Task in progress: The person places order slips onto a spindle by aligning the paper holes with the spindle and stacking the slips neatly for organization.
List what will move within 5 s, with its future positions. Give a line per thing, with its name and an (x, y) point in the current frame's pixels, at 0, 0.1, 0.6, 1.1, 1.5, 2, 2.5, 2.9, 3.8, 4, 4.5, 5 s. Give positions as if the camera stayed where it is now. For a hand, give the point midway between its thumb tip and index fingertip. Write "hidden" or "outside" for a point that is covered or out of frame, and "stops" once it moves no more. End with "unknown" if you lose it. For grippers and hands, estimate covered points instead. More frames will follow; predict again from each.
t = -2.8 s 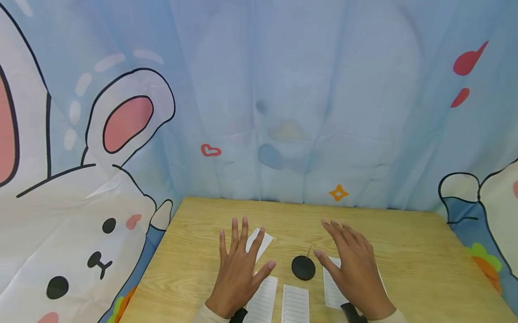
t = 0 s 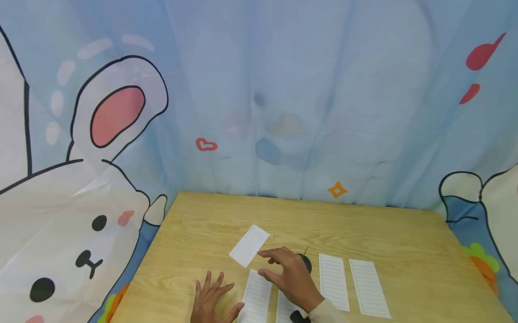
left hand: (254, 290) (254, 291) (254, 294) (254, 297) (255, 303) (256, 305) (257, 304) (257, 304) (257, 304) (257, 304) (257, 303) (256, 297)
right hand: (273, 260) (272, 260) (274, 263) (275, 266) (277, 269) (277, 271) (278, 275) (276, 272) (277, 270) (275, 269) (275, 270) (276, 265)

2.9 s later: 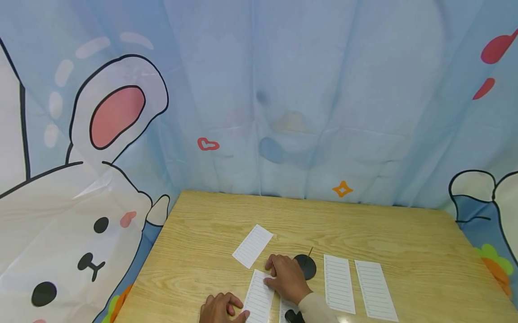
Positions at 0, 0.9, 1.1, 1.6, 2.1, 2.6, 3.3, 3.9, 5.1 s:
white lined order slip: (259, 298) (258, 299) (259, 297) (259, 297) (257, 294) (254, 290) (252, 278) (249, 272) (253, 267)
left hand: (260, 306) (261, 305) (261, 306) (260, 305) (259, 299) (256, 292) (245, 283) (248, 279) (248, 268)
right hand: (279, 273) (280, 271) (279, 270) (279, 271) (279, 267) (280, 262) (280, 254) (282, 250) (288, 249)

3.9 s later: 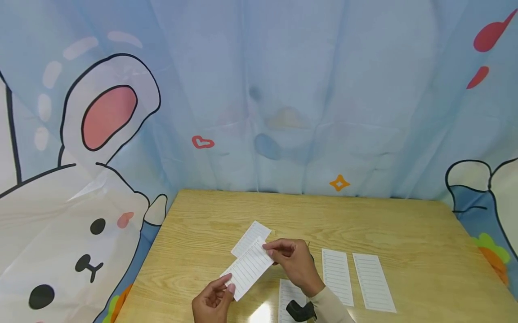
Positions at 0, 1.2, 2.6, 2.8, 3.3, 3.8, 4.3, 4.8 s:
white lined order slip: (248, 268) (251, 264) (281, 257) (284, 257) (292, 259) stops
left hand: (247, 275) (246, 265) (275, 254) (280, 254) (288, 255) stops
right hand: (280, 246) (285, 245) (311, 233) (316, 234) (323, 234) stops

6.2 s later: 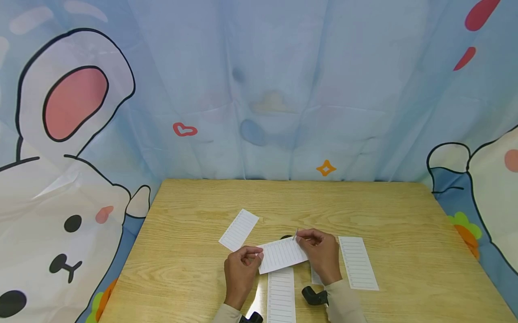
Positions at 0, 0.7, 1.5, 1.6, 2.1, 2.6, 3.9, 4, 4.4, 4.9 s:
left hand: (277, 249) (276, 253) (275, 255) (275, 255) (274, 256) (276, 258) (282, 281) (282, 283) (283, 290) (284, 300)
right hand: (310, 233) (308, 239) (307, 241) (307, 241) (310, 244) (310, 244) (303, 261) (302, 263) (299, 271) (298, 281)

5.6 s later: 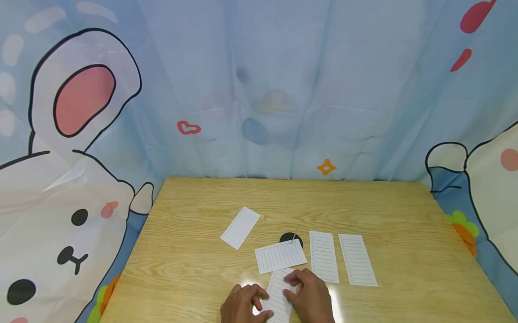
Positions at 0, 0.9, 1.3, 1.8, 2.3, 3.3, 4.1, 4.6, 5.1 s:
white lined order slip: (278, 296) (278, 296) (278, 295) (279, 296) (280, 297) (277, 290) (271, 277) (271, 274) (274, 270)
right hand: (298, 283) (304, 274) (305, 275) (306, 276) (308, 277) (309, 269) (306, 262) (306, 257) (306, 249)

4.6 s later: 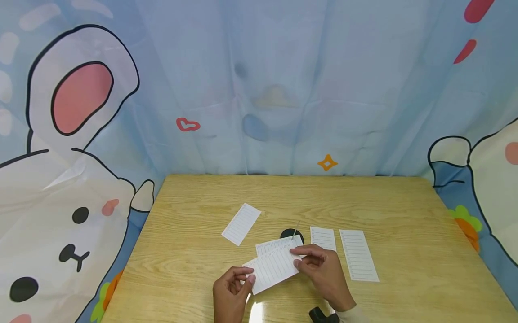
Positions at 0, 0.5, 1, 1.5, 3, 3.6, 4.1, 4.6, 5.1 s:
white lined order slip: (272, 270) (275, 266) (277, 259) (279, 250) (282, 236) (281, 236) (281, 237) stops
left hand: (269, 269) (271, 266) (273, 260) (274, 253) (277, 235) (276, 235) (276, 235) stops
right hand: (307, 254) (307, 246) (309, 239) (309, 229) (314, 215) (312, 216) (312, 218) (311, 220) (310, 223)

